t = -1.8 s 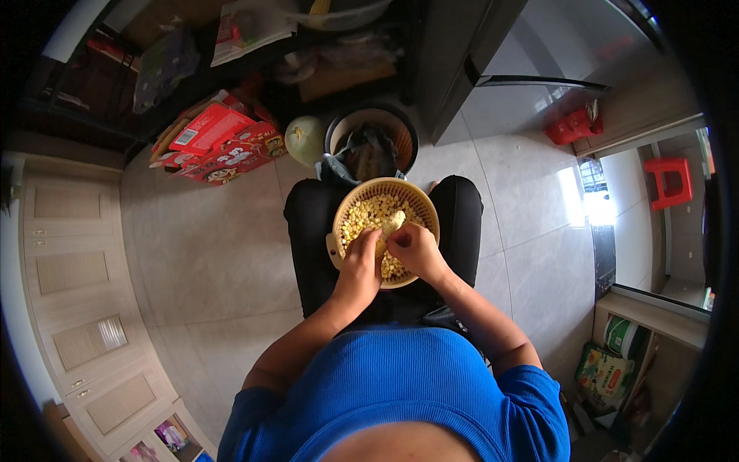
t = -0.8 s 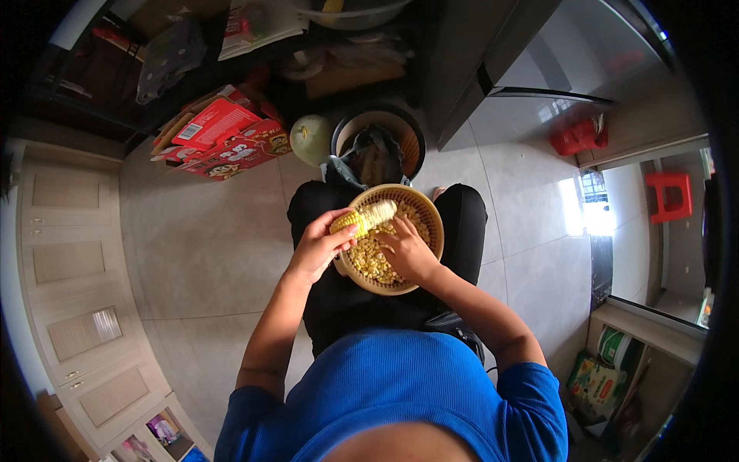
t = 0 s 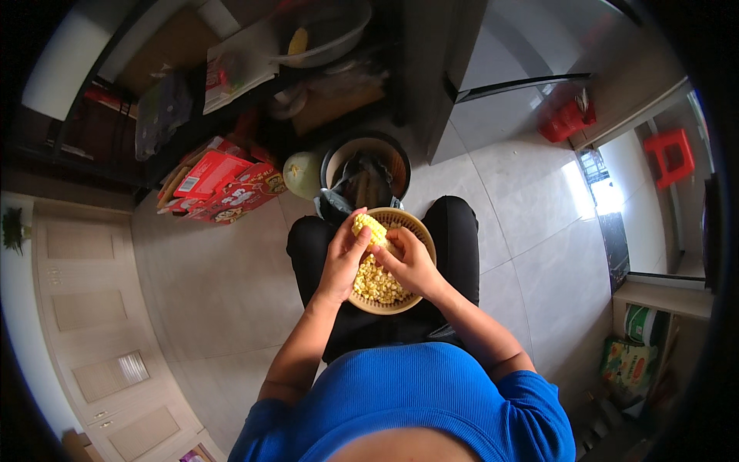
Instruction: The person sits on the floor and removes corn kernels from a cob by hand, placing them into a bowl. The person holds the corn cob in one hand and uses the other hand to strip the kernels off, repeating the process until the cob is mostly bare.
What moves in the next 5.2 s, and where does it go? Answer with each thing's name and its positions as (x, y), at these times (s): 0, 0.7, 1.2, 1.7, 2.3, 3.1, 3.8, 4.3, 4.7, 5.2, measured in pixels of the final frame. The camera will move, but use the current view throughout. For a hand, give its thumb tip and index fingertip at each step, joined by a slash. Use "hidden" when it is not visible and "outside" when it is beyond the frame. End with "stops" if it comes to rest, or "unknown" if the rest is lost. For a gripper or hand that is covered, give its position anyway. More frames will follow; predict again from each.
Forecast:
left hand: (366, 229)/(367, 211) (376, 240)/(364, 203) (372, 242)/(364, 204) (370, 247)/(362, 205) (354, 224)/(376, 214) (351, 224)/(373, 215) (345, 220)/(370, 221) (351, 220)/(374, 215) (348, 217)/(372, 208) (347, 208)/(372, 205)
right hand: (375, 250)/(384, 237) (384, 240)/(387, 236) (387, 233)/(389, 235) (382, 241)/(384, 240) (377, 243)/(389, 236) (375, 247)/(391, 234) (372, 253)/(387, 244) (374, 250)/(394, 230) (375, 248)/(388, 228) (376, 244)/(387, 223)

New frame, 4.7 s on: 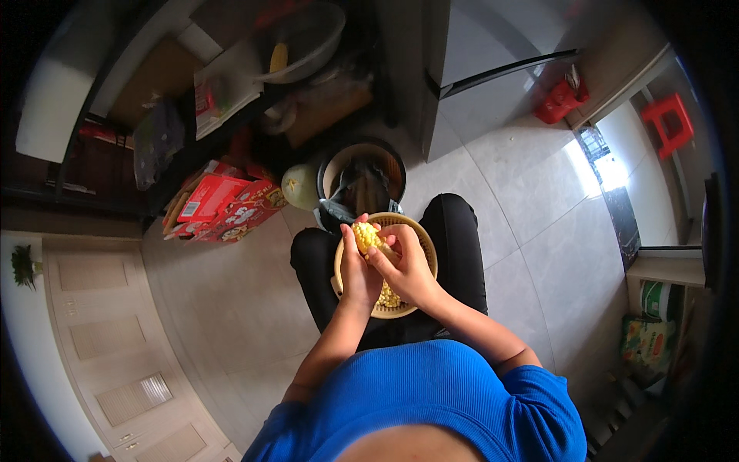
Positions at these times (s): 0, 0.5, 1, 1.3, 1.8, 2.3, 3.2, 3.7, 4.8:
partly shelled yellow corn cob: (373, 243) (373, 238) (367, 239) (367, 239) (374, 227) (385, 245) stops
left hand: (343, 228)/(366, 216) (339, 221)/(365, 214) (332, 217)/(357, 210) (330, 215)/(355, 208) (367, 220)/(377, 202) (368, 255)/(375, 241) (368, 244)/(365, 226) (374, 246)/(366, 223) (371, 253)/(360, 223)
right hand: (372, 256)/(383, 234) (371, 253)/(380, 230) (370, 251)/(376, 229) (367, 255)/(378, 227) (377, 251)/(390, 224) (391, 255)/(397, 248) (386, 254)/(391, 249) (386, 252)/(391, 248) (383, 248)/(380, 251)

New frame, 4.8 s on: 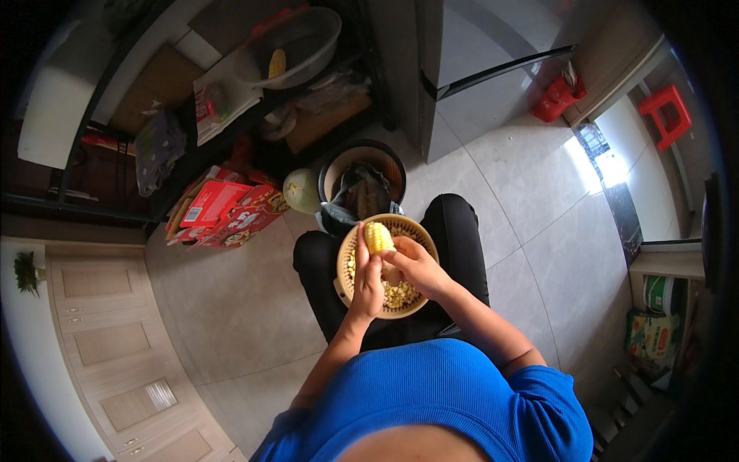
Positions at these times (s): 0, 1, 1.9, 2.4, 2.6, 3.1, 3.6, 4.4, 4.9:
partly shelled yellow corn cob: (382, 248) (377, 243) (370, 249) (372, 250) (371, 250) (369, 255) (369, 257) (381, 248) (367, 255)
left hand: (372, 254)/(361, 224) (364, 242)/(362, 226) (364, 246)/(356, 241) (364, 247)/(357, 240) (364, 247)/(356, 239) (355, 244)/(351, 232) (368, 257)/(362, 228) (371, 249)/(370, 233) (356, 248)/(353, 229)
right hand: (384, 248)/(381, 251) (381, 253)/(381, 240) (378, 254)/(377, 244) (379, 256)/(378, 243) (376, 256)/(376, 244) (390, 251)/(388, 246) (390, 253)/(395, 246) (378, 265)/(383, 252) (392, 260)/(382, 251)

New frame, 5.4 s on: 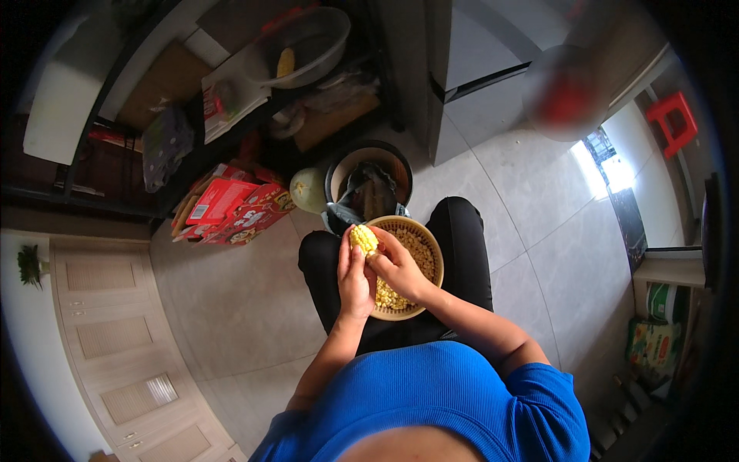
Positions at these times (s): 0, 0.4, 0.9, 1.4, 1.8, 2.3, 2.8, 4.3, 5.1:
partly shelled yellow corn cob: (368, 245) (369, 244) (373, 241) (377, 244) (379, 245) (379, 244) (375, 239) (374, 260) (370, 256)
left hand: (356, 245)/(356, 225) (352, 242)/(354, 221) (364, 242)/(356, 218) (365, 244)/(357, 217) (375, 249)/(364, 217) (374, 247)/(365, 217) (359, 240)/(362, 218) (359, 242)/(369, 238) (363, 241)/(367, 239)
right hand: (370, 253)/(368, 227) (373, 247)/(365, 224) (379, 238)/(369, 220) (376, 244)/(372, 218) (381, 246)/(377, 217) (383, 245)/(378, 216) (376, 247)/(373, 219) (386, 259)/(390, 256) (380, 267)/(386, 254)

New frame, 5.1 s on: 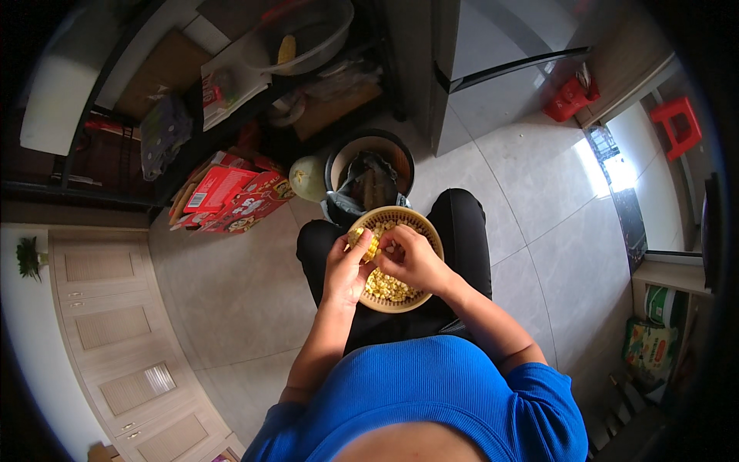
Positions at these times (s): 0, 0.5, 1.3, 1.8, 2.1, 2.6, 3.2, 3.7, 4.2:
left hand: (362, 232)/(366, 229) (364, 233)/(366, 230) (346, 232)/(358, 233) (351, 234)/(358, 234) (356, 234)/(360, 234) (355, 235)/(360, 233) (350, 234)/(361, 233) (350, 227)/(359, 233) (355, 226)/(361, 233)

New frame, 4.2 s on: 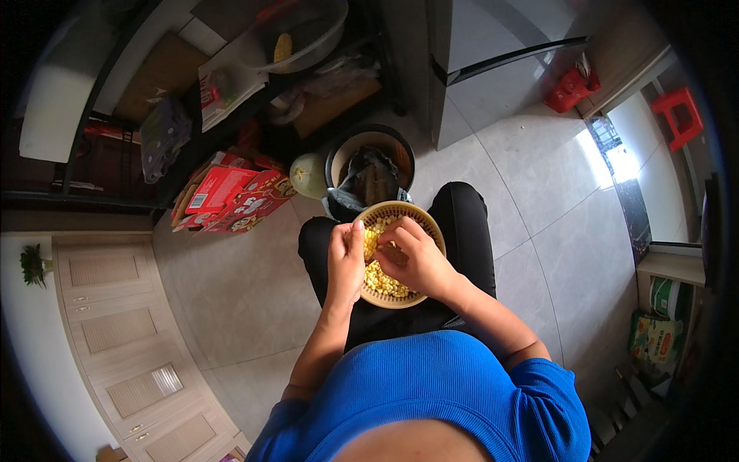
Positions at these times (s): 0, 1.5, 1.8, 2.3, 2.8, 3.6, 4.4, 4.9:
partly shelled yellow corn cob: (373, 243) (372, 239) (369, 243) (371, 237) (377, 227) (382, 233) (376, 232) (379, 245)
left hand: (355, 223)/(362, 229) (354, 219)/(360, 225) (351, 224)/(355, 225) (360, 227)/(368, 217) (369, 227)/(362, 203) (377, 237)/(364, 206) (367, 227)/(368, 209) (365, 225)/(369, 212)
right hand: (379, 257)/(386, 244) (382, 250)/(384, 241) (396, 248)/(393, 244) (379, 234)/(381, 239) (379, 236)/(388, 228) (389, 229)/(388, 228) (383, 241)/(395, 230) (385, 239)/(390, 234)

